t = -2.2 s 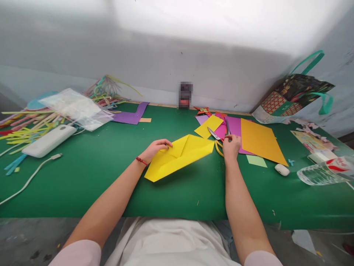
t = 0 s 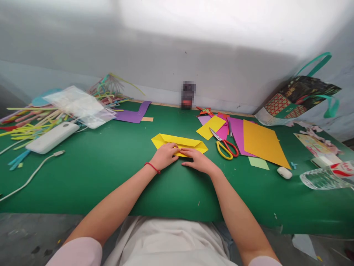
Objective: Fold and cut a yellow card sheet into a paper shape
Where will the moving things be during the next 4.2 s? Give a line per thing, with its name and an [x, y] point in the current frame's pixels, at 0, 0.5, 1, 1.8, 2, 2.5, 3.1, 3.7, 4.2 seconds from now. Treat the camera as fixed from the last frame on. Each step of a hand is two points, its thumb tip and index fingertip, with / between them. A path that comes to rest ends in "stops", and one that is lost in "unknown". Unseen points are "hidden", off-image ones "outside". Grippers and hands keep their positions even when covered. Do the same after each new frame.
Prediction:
folded yellow card sheet: [180, 144] [180, 146] [179, 146] [181, 147] [182, 147] [181, 147] [181, 157] [184, 166] [183, 164]
left hand: [177, 155]/[180, 153] outside outside [175, 140]/[178, 148] [181, 147]/[179, 149] [180, 146]/[179, 149] [177, 150]/[177, 150] [178, 158]/[181, 158] [177, 165]/[181, 168]
right hand: [182, 164]/[178, 153] [185, 156]/[183, 152] [187, 154]/[185, 153] [188, 154]/[185, 154] [189, 154]/[186, 156] [189, 150]/[190, 151] [192, 167]/[189, 164] [194, 173]/[191, 173] [193, 168]/[192, 169]

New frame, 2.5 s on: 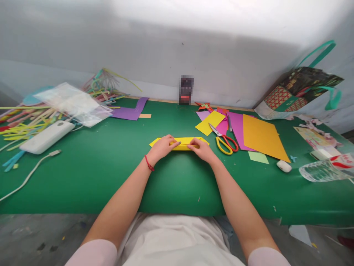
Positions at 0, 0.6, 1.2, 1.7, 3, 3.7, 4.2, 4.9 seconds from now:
folded yellow card sheet: [180, 143] [180, 154] [183, 162] stops
left hand: [179, 142]/[178, 146] [176, 147]/[176, 147] [177, 155]/[180, 155] [176, 161]/[180, 164] [175, 160]/[179, 156] [178, 161]/[179, 154] stops
right hand: [188, 146]/[189, 147] [192, 163]/[188, 160] [193, 169]/[191, 169] [192, 164]/[192, 165] [192, 161]/[189, 162] [191, 160]/[195, 164] stops

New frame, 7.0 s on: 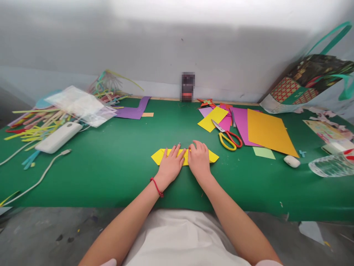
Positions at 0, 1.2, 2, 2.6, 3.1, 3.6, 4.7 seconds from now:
left hand: [183, 159]/[185, 150] [178, 153]/[176, 146] [172, 151]/[169, 154] [177, 147]/[179, 141] [184, 146]/[182, 138] [182, 148]/[182, 139] [176, 141]/[180, 138]
right hand: [190, 150]/[188, 149] [186, 145]/[188, 139] [186, 146]/[188, 138] [186, 145]/[188, 138] [186, 146]/[188, 139] [183, 147]/[180, 141] [211, 136]/[207, 135]

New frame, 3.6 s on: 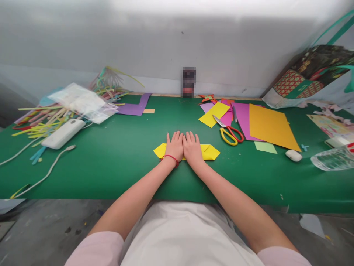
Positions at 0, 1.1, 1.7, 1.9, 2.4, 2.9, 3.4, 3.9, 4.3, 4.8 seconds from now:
left hand: [183, 143]/[183, 135] [177, 137]/[182, 133] [172, 133]/[176, 130] [176, 135]/[179, 131] [183, 142]/[184, 135] [185, 142]/[185, 136] [184, 145]/[186, 136] [184, 143]/[185, 135] [185, 142]/[184, 136] [194, 145]/[194, 136]
right hand: [184, 142]/[182, 136] [212, 131]/[208, 130] [207, 130]/[202, 131] [191, 136]/[188, 135] [190, 140]/[187, 138] [187, 140]/[187, 141] [186, 140]/[184, 138] [185, 140]/[184, 137] [186, 143]/[184, 137] [197, 139]/[192, 135]

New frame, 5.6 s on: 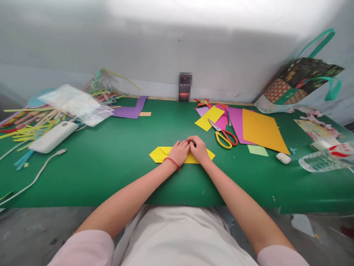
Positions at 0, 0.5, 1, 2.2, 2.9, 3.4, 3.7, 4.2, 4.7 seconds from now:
folded yellow card sheet: [185, 157] [184, 156] [183, 156] [179, 155] [180, 155] [182, 155] [183, 156] [183, 145] [184, 144]
left hand: [188, 149]/[192, 144] [184, 147]/[184, 138] [184, 147]/[183, 138] [172, 147]/[172, 138] [172, 147]/[172, 139] [176, 148]/[177, 146] [179, 154]/[178, 148] [182, 143]/[173, 146] [183, 141]/[182, 143]
right hand: [192, 142]/[186, 141] [186, 144]/[184, 142] [189, 146]/[186, 139] [187, 144]/[185, 140] [191, 143]/[187, 139] [188, 145]/[185, 137] [187, 143]/[185, 137] [205, 130]/[208, 122] [185, 139]/[183, 138]

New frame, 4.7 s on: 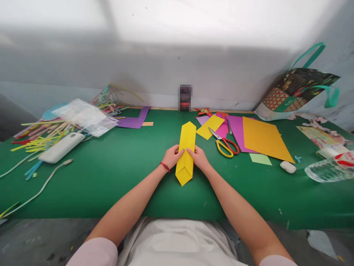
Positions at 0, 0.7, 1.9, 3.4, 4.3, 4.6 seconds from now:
folded yellow card sheet: [186, 153] [187, 158] [191, 155] [189, 162] [189, 165] [188, 166]
left hand: [184, 150]/[184, 152] [190, 151]/[193, 147] [193, 155]/[195, 156] [193, 156]/[196, 165] stops
right hand: [186, 148]/[184, 147] [190, 146]/[185, 139] [191, 144]/[187, 142] [188, 144]/[181, 146] [190, 143]/[184, 146] [191, 143]/[185, 146]

